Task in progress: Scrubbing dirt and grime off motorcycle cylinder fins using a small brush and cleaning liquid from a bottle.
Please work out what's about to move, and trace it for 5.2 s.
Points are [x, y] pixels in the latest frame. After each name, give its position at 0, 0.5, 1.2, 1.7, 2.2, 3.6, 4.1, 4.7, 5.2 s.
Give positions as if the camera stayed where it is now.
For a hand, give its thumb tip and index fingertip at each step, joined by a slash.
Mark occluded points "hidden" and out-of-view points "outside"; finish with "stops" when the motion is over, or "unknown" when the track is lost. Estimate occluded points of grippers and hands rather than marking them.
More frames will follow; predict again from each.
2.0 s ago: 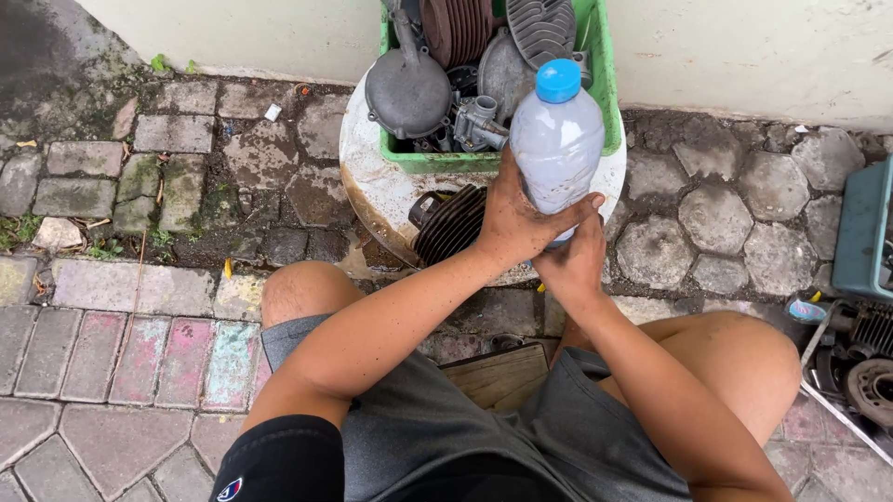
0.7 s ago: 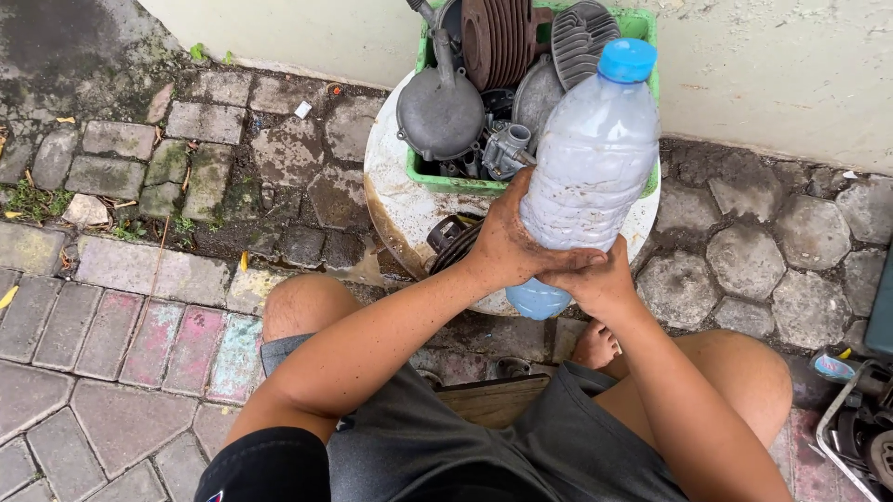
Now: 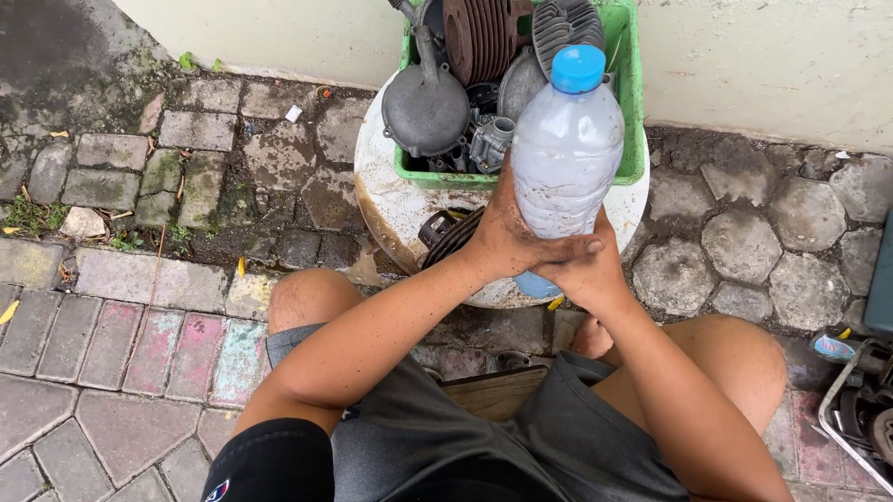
plastic bottle with blue cap: [564, 167] [498, 144] [504, 132] [529, 138] [590, 165] [591, 194] [551, 212] [533, 205] [588, 190]
left hand: [591, 244]/[543, 141] [563, 172]/[508, 109] [465, 119]/[336, 45] [494, 74]/[401, 10] [429, 189]/[463, 143] [455, 184]/[402, 179] [591, 212]/[498, 149] [368, 191]/[398, 159] [419, 211]/[408, 213]
right hand: [520, 276]/[552, 186] [576, 257]/[581, 176] [600, 202]/[570, 186] [636, 222]/[607, 194] [590, 199]/[855, 61] [745, 208]/[778, 219] [617, 260]/[591, 232] [601, 257]/[691, 337] [719, 205]/[779, 191]

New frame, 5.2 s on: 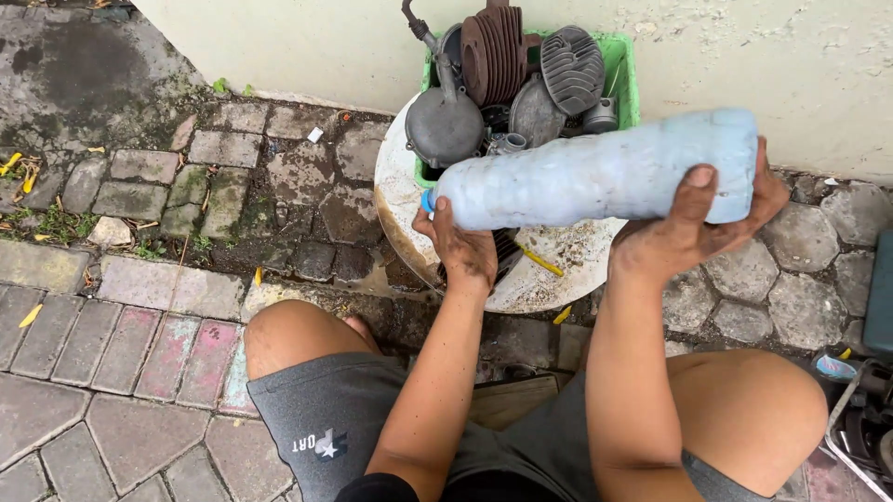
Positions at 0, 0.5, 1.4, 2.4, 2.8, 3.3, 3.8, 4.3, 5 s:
plastic bottle with blue cap: [593, 176] [532, 219] [509, 149] [567, 136] [539, 175] [560, 163] [536, 178] [559, 199] [616, 266]
left hand: [441, 203]/[430, 208] [457, 201]/[428, 191] [385, 204]/[404, 180] [437, 194]/[462, 165] [366, 178]/[401, 152] [360, 190]/[391, 176] [352, 202]/[388, 164] [499, 173]/[436, 158] [571, 237]/[555, 224]
right hand: [702, 171]/[749, 160] [630, 252]/[597, 211] [538, 129]/[595, 92] [554, 148]/[662, 85] [660, 180]/[659, 155] [692, 148]/[756, 182] [663, 165]/[699, 187] [679, 226]/[665, 204] [659, 256]/[642, 245]

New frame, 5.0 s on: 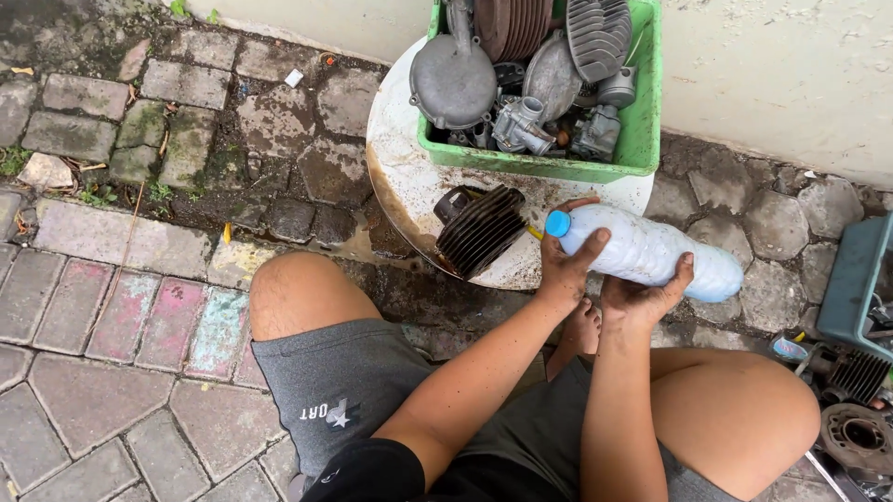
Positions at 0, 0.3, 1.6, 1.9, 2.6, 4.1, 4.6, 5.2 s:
plastic bottle with blue cap: [645, 252] [626, 249] [616, 237] [614, 232] [619, 233] [603, 235] [599, 228] [600, 212]
left hand: [602, 219]/[584, 203] [608, 232]/[577, 210] [600, 236]/[543, 211] [591, 240]/[545, 218] [593, 225]/[559, 210] [591, 241]/[542, 218] [577, 236]/[538, 219] [570, 220]/[540, 211]
right hand: [692, 245]/[668, 231] [665, 242]/[646, 236] [645, 219]/[627, 218] [639, 212]/[624, 213] [631, 212]/[614, 211] [623, 220]/[601, 216] [621, 214]/[598, 210] [618, 202]/[592, 199]

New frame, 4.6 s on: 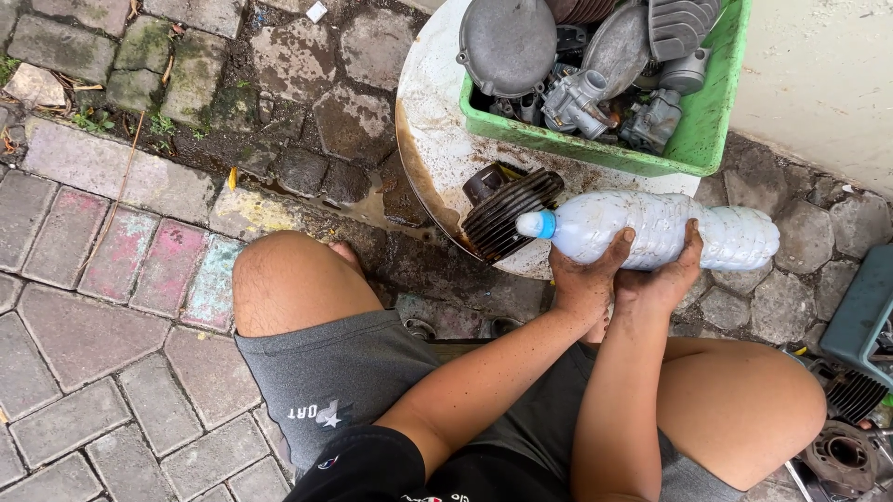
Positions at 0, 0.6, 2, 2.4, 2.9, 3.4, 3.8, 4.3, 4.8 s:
plastic bottle with blue cap: [659, 231] [666, 215] [676, 245] [681, 248] [679, 240] [678, 238] [665, 233] [733, 160] [702, 185]
small yellow brush: hidden hidden [570, 227] [570, 227] [570, 227] [570, 227] [570, 227] [581, 232] [591, 236]
left hand: [635, 239]/[590, 213] [631, 220]/[594, 204] [659, 235]/[623, 218] [657, 233]/[624, 216] [655, 227]/[620, 210] [648, 219]/[614, 207] [673, 236]/[636, 205] [779, 202]/[744, 125] [756, 241]/[770, 118]
right hand: [687, 220]/[658, 211] [685, 205]/[653, 197] [687, 227]/[651, 216] [686, 232]/[648, 221] [685, 230]/[646, 219] [673, 228]/[633, 217] [679, 231]/[638, 220] [669, 235]/[642, 228] [611, 245]/[622, 246]

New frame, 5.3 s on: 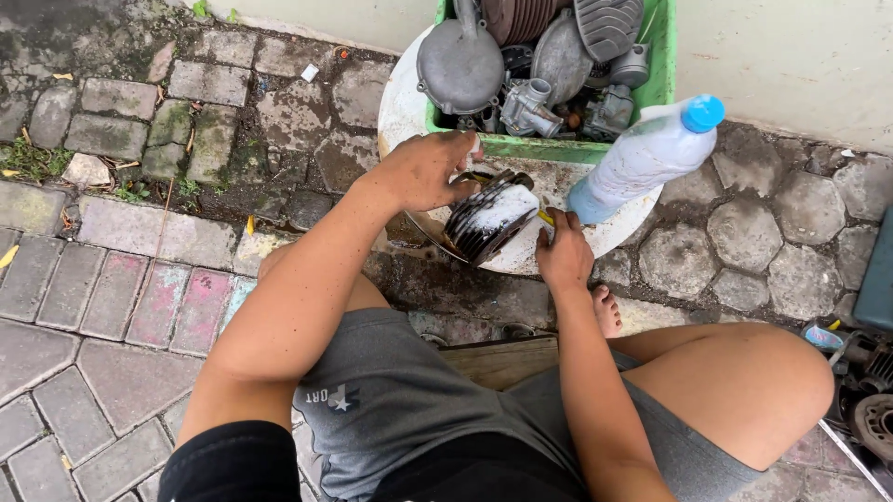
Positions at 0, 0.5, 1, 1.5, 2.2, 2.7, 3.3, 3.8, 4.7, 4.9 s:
dark finned motorcycle cylinder: [490, 216] [494, 215] [493, 220] [496, 235] [498, 234] [498, 232] [496, 230] [494, 234] [483, 238] [480, 236]
small yellow brush: [547, 219] [557, 236] [526, 169] [500, 185] [519, 166] [499, 189] [526, 170] [531, 194] [545, 202] [549, 209]
left hand: [475, 188]/[474, 149] [466, 250]/[444, 172] [480, 243]/[450, 192] [478, 248]/[448, 200] [482, 248]/[450, 196] [483, 248]/[454, 194] [490, 247]/[455, 194] [484, 245]/[446, 204] [480, 240]/[457, 179] [478, 241]/[448, 185]
right hand: [542, 235]/[547, 214] [567, 276]/[581, 267] [553, 219]/[543, 201] [540, 234]/[529, 216] [556, 225]/[553, 204] [537, 253]/[532, 227] [560, 231]/[555, 207] [564, 235]/[551, 219] [571, 241]/[563, 224] [569, 244]/[562, 232]

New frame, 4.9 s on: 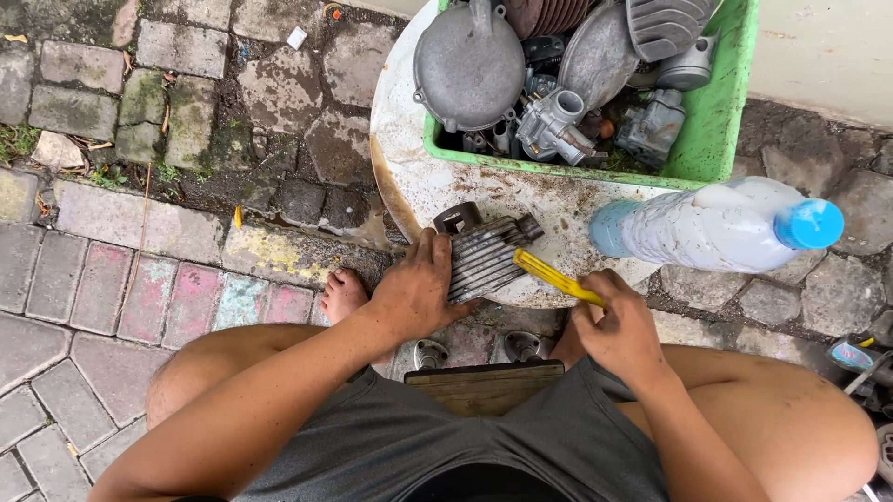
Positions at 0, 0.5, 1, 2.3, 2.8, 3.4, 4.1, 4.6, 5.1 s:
dark finned motorcycle cylinder: [483, 254] [471, 260] [467, 260] [476, 251] [481, 232] stops
small yellow brush: [561, 280] [545, 279] [534, 275] [531, 283] [534, 260] [522, 257] [524, 254] [487, 288] [534, 243]
left hand: [475, 307]/[442, 235] [460, 316]/[437, 236] [459, 319]/[432, 239] [474, 300]/[434, 222] [484, 260]/[437, 209] [459, 291]/[440, 213] [462, 293]/[437, 210] [465, 293]/[437, 213] [459, 287]/[437, 211]
right hand: [583, 310]/[575, 292] [552, 289]/[553, 282] [533, 286]/[541, 273] [520, 310]/[535, 301] [527, 284]/[533, 282] [518, 274]/[523, 277] [520, 273]/[521, 277] [487, 302]/[491, 310] [527, 262]/[532, 266]

